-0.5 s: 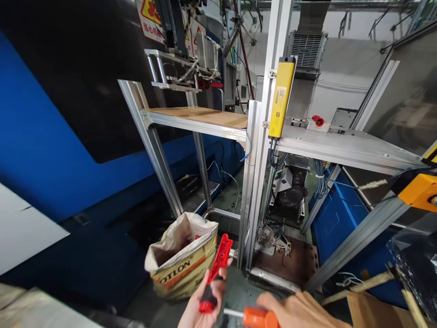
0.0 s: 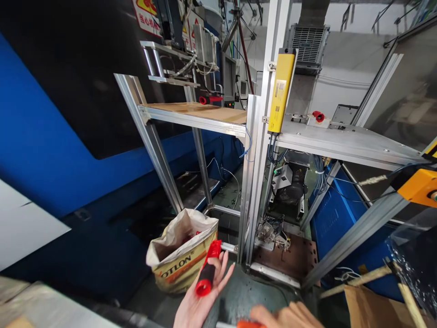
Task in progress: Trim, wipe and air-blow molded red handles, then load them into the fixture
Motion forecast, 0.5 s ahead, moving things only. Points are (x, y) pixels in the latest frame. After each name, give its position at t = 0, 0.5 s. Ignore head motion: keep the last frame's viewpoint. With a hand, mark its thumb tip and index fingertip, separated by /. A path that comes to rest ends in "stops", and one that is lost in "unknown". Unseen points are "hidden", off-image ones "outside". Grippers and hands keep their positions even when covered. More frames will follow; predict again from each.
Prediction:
red handle with black grip: (209, 267) (213, 256)
orange air blow gun: (247, 324) (257, 269)
left hand: (206, 271)/(217, 253) (207, 273)/(205, 258)
right hand: (268, 320)/(259, 303) (266, 283)/(257, 268)

